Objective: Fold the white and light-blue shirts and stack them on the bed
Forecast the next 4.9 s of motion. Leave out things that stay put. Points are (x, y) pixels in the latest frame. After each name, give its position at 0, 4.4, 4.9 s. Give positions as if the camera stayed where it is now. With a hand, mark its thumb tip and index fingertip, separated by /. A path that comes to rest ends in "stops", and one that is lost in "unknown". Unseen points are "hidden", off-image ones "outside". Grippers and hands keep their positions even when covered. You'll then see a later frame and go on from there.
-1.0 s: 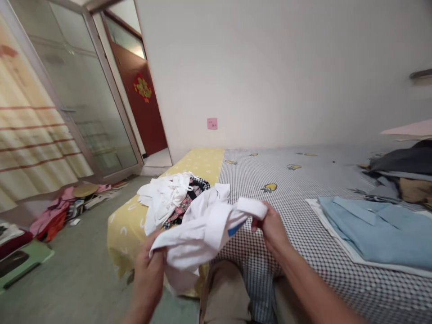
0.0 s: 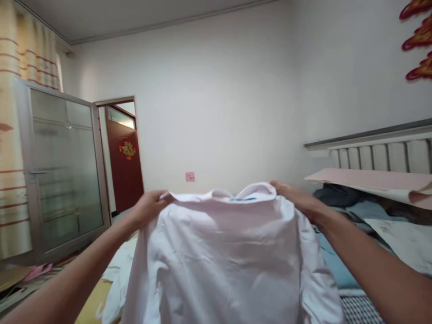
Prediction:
white long-sleeved shirt: (226, 261) outside outside
left hand: (180, 211)/(176, 218) outside outside
right hand: (261, 196)/(264, 206) outside unknown

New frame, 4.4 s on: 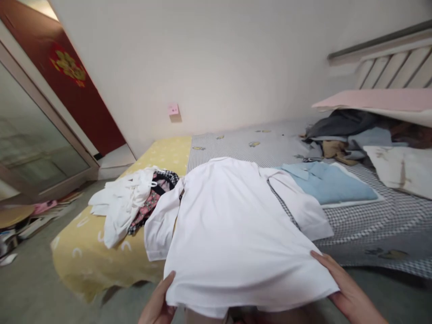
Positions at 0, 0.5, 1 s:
white long-sleeved shirt: (236, 229) (240, 233) (229, 214)
left hand: (177, 274)/(175, 269) (175, 292)/(170, 295) (141, 263)/(131, 264)

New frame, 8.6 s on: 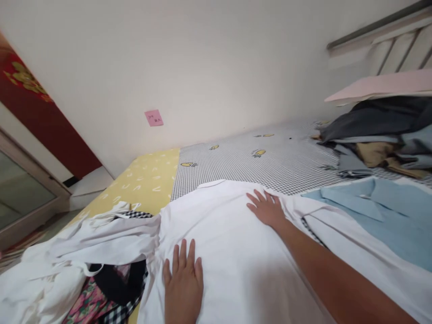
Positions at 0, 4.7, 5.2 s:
white long-sleeved shirt: (233, 261) (238, 308) (255, 276)
right hand: (247, 205)/(246, 195) (220, 224)/(216, 222) (262, 178)/(265, 167)

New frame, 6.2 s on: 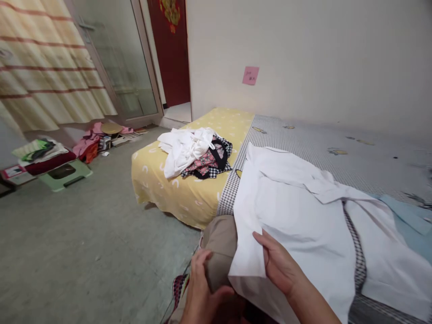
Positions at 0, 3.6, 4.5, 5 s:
white long-sleeved shirt: (297, 221) (294, 195) (302, 189) (297, 186)
left hand: (231, 287)/(210, 253) (244, 180)/(260, 169) (254, 165)/(259, 156) (264, 166)/(272, 158)
right hand: (251, 232)/(249, 224) (317, 193)/(309, 192) (387, 163)/(394, 171) unknown

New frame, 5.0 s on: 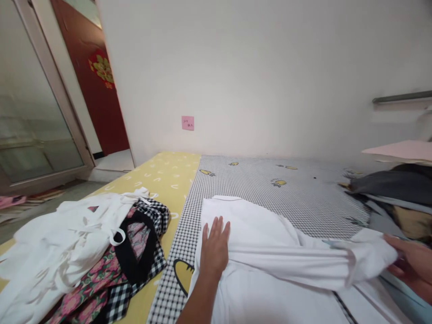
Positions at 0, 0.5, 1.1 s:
white long-sleeved shirt: (269, 279) (261, 289) (278, 298)

